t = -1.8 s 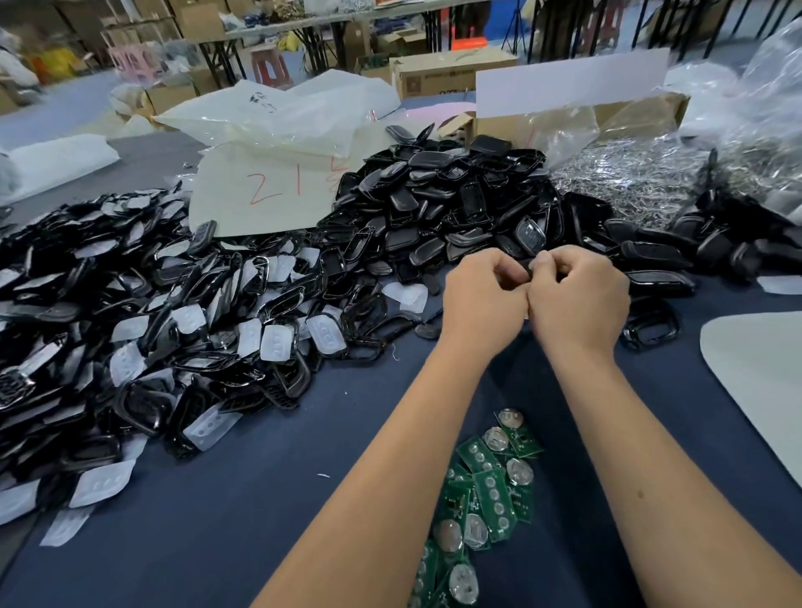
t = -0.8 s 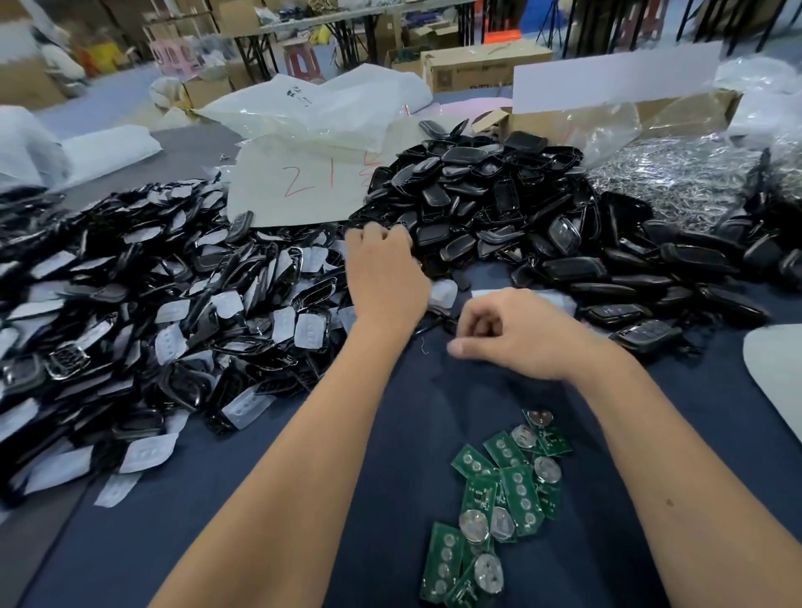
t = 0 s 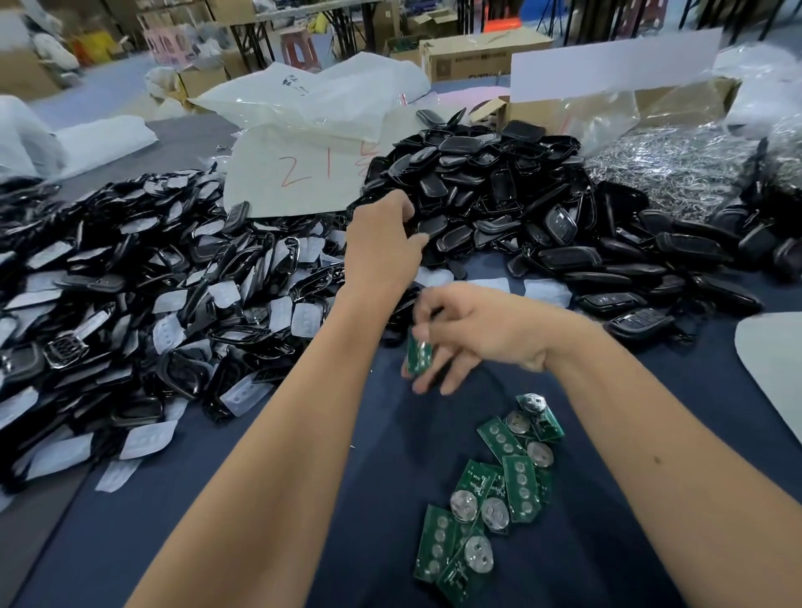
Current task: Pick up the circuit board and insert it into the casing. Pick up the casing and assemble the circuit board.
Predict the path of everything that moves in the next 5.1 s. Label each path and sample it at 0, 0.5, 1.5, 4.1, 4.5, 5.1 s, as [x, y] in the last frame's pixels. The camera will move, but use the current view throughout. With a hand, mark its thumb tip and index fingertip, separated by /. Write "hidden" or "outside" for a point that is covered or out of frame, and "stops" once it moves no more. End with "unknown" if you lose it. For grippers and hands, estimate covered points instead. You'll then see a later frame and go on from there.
black key fob back casing: hidden [429, 302] [423, 299] hidden [405, 295] [462, 338]
green circuit board: [420, 355] [455, 263] [438, 293] hidden [425, 296] hidden
black key fob button cover: hidden hidden hidden hidden [439, 243] [450, 306]
left hand: [419, 232]/[410, 220] [411, 286]/[414, 294] [406, 289]/[423, 290] unknown
right hand: [414, 333]/[424, 337] [459, 269]/[454, 253] [454, 283]/[455, 287] [128, 280]/[140, 283] [443, 228]/[437, 226] [454, 296]/[448, 294]

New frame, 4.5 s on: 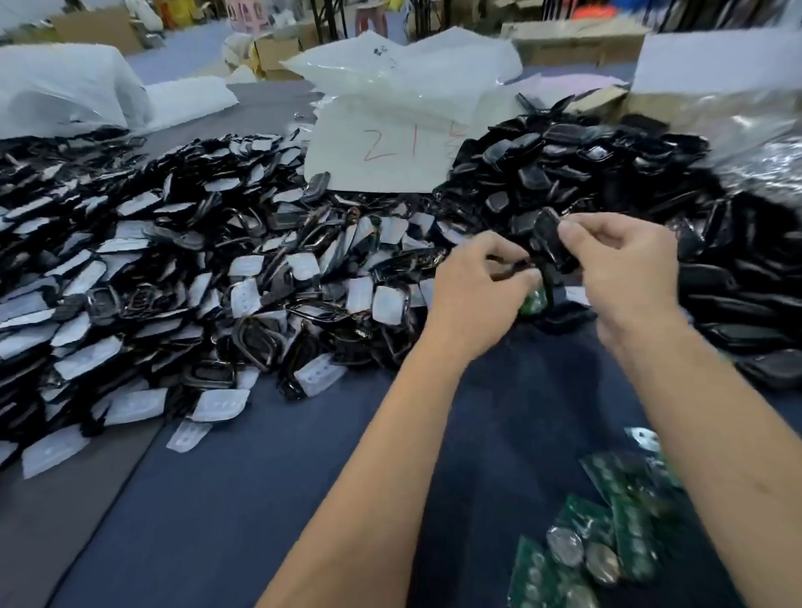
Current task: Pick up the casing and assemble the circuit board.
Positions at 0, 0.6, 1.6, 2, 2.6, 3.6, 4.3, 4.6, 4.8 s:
black key fob back casing: [529, 296] [587, 355] [587, 355] [587, 355] [587, 355] [596, 340] [543, 283] stops
green circuit board: [533, 298] hidden [572, 354] [572, 354] [572, 354] [586, 339] [534, 282] stops
black key fob button cover: [554, 241] [558, 314] [581, 276] [575, 272] [560, 278] [627, 269] [584, 286] [579, 288] [575, 292]
left hand: [528, 269]/[522, 261] [543, 276]/[530, 310] [564, 299]/[569, 289] [558, 287]/[566, 288] [547, 270]/[549, 269] [595, 338]/[567, 316] [528, 288]/[542, 286] [525, 288]/[535, 291] [529, 289]/[540, 293]
right hand: [561, 225]/[557, 221] [566, 304]/[561, 300] [595, 279]/[604, 266] [586, 282]/[600, 264] [581, 279]/[585, 257] [647, 265]/[628, 257] [608, 274]/[580, 262] [606, 279]/[574, 263] [595, 282]/[575, 268]

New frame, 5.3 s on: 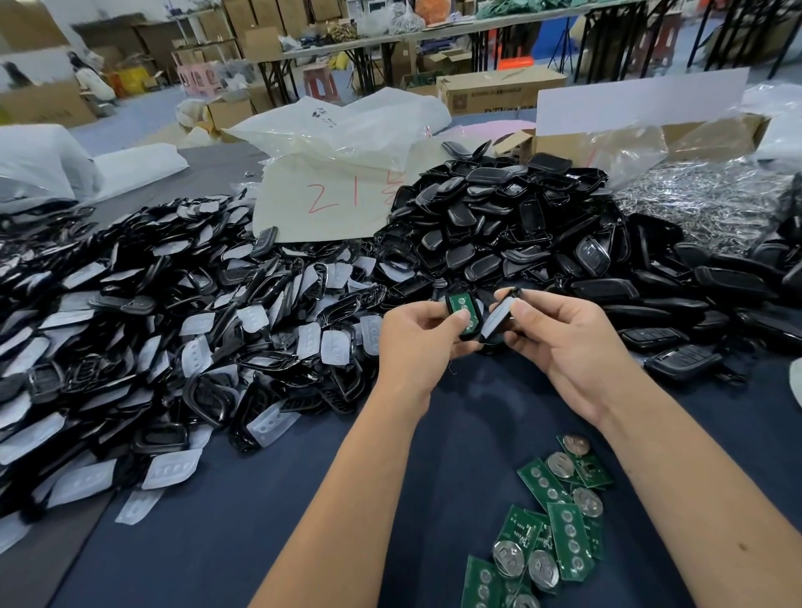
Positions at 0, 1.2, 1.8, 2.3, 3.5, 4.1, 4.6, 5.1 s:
black key fob back casing: [464, 313] [493, 323] [496, 336] [490, 340] [480, 313] [491, 308] [674, 307] [674, 307]
black key fob button cover: [499, 316] [496, 316] [497, 331] [490, 335] [480, 309] [491, 304] [674, 303] [674, 303]
left hand: [463, 314]/[471, 317] [489, 342]/[494, 324] [486, 355]/[491, 338] [481, 355]/[483, 332] [492, 331]/[479, 306] [486, 316]/[473, 296] [474, 305]/[482, 311] [426, 308]/[412, 298]
right hand: [513, 306]/[498, 298] [493, 319]/[499, 293] [495, 345]/[502, 328] [489, 349]/[499, 335] [496, 294]/[510, 335] [499, 296]/[505, 329] [594, 290]/[582, 288] [487, 434]/[499, 428]

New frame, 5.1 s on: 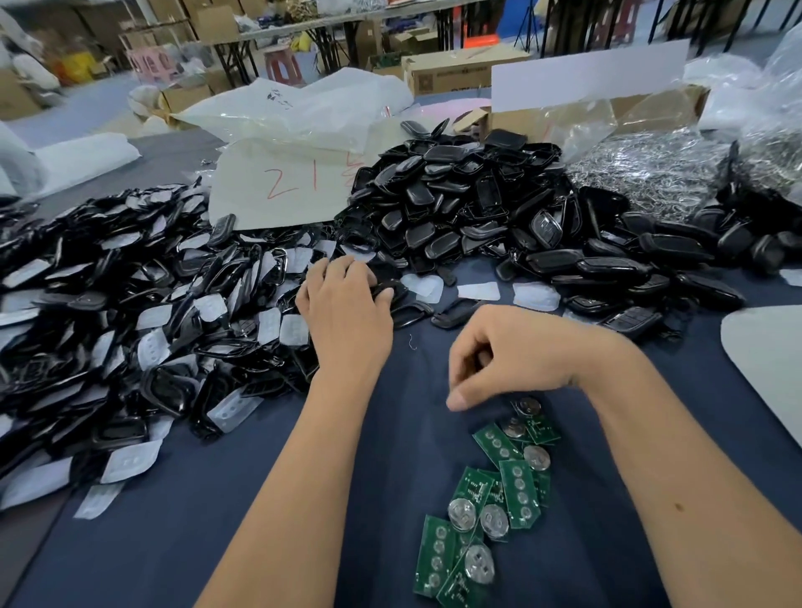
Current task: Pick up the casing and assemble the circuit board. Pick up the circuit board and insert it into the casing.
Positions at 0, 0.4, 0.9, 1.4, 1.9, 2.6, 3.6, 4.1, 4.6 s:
black key fob back casing: [386, 291] [398, 279] [382, 271] [451, 296] [447, 297] [451, 298] [440, 292] [421, 269] [223, 275]
green circuit board: [496, 445] [500, 441] [482, 268] [461, 286] [448, 293] [452, 293] [443, 291] [424, 270] [232, 276]
left hand: [386, 288]/[372, 279] [409, 296]/[388, 297] [381, 281]/[393, 270] [424, 297]/[441, 285] [422, 297]/[440, 285] [440, 298]/[440, 287] [434, 293]/[437, 279] [421, 275]/[418, 281] [220, 273]/[227, 285]
right hand: [444, 404]/[455, 397] [472, 428]/[484, 419] [475, 281]/[463, 264] [476, 266]/[473, 269] [463, 277]/[465, 276] [451, 292]/[461, 284] [450, 293]/[452, 280] [435, 272]/[439, 264] [312, 253]/[291, 246]

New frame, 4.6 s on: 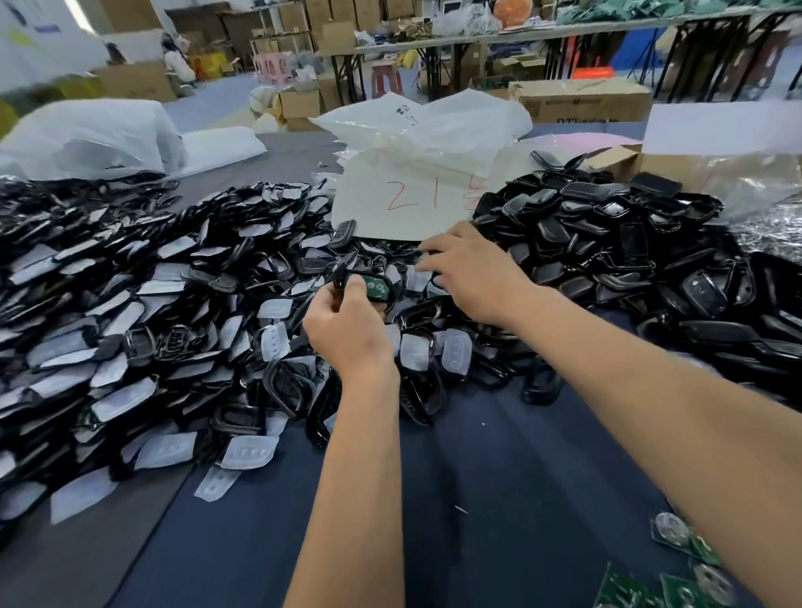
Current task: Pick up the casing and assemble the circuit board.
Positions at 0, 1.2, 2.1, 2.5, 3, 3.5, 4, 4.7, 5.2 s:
black key fob back casing: [363, 286] [596, 416] [600, 414] [600, 414] [600, 414] [600, 414] [593, 384] [567, 357] [605, 351]
green circuit board: [370, 287] [595, 420] [600, 413] [600, 413] [600, 413] [600, 413] [594, 388] [568, 357] [607, 345]
black key fob button cover: hidden [612, 318] [617, 342] [619, 339] [607, 330] [637, 335] [644, 334] [615, 359] [612, 363]
left hand: [353, 281]/[362, 295] [602, 395]/[582, 386] [600, 340]/[606, 352] [597, 331]/[604, 353] [577, 341]/[571, 360] [602, 373]/[567, 366] [582, 359]/[562, 373] [564, 351]/[556, 354] [599, 353]/[593, 363]
right hand: [434, 273]/[413, 263] [610, 320]/[622, 334] [641, 343]/[636, 315] [646, 338]/[641, 323] [599, 337]/[605, 329] [650, 325]/[639, 318] [667, 329]/[644, 314] [638, 350]/[607, 335] [629, 353]/[607, 342]

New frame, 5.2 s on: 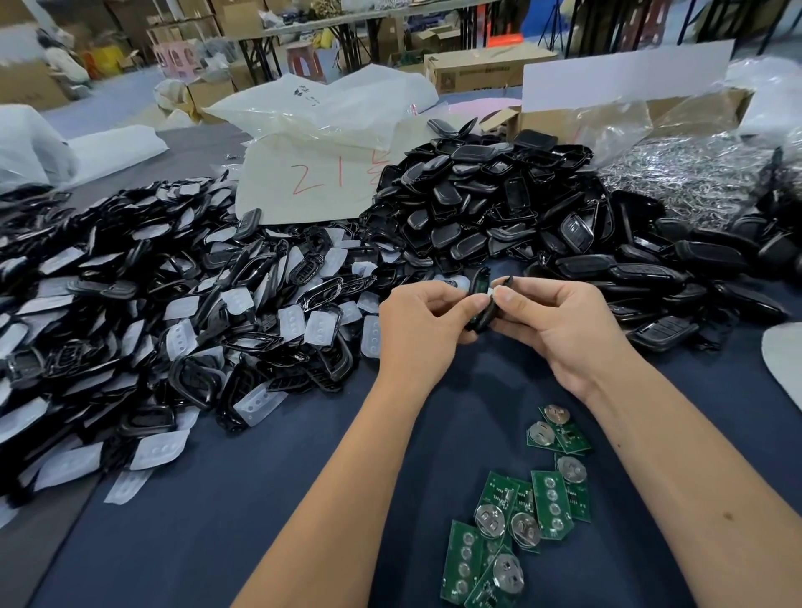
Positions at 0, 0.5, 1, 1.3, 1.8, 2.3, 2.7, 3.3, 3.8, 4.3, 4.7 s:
black key fob back casing: [477, 293] [493, 304] [488, 305] [488, 317] [492, 301] [474, 295] [480, 291] [483, 289] [479, 287] [478, 286] [470, 285]
black key fob button cover: [493, 305] [498, 299] [489, 301] [489, 312] [491, 296] [472, 291] [479, 287] [483, 286] [478, 284] stops
left hand: [482, 298]/[478, 307] [502, 322]/[496, 309] [480, 330]/[481, 312] [474, 336]/[479, 321] [482, 325]/[478, 287] [487, 311]/[469, 298] [489, 300]/[479, 283] [470, 285]/[481, 266] [461, 286]/[475, 284] [457, 284]/[466, 287] [434, 268]/[457, 282]
right hand: [501, 293]/[490, 287] [496, 289]/[492, 289] [488, 307]/[489, 275] [488, 318]/[489, 302] [485, 308]/[486, 286] [489, 285]/[489, 310] [495, 281]/[506, 309] [501, 284]/[490, 299] [493, 275]/[493, 305] [475, 305]/[479, 292] [480, 306]/[461, 315]

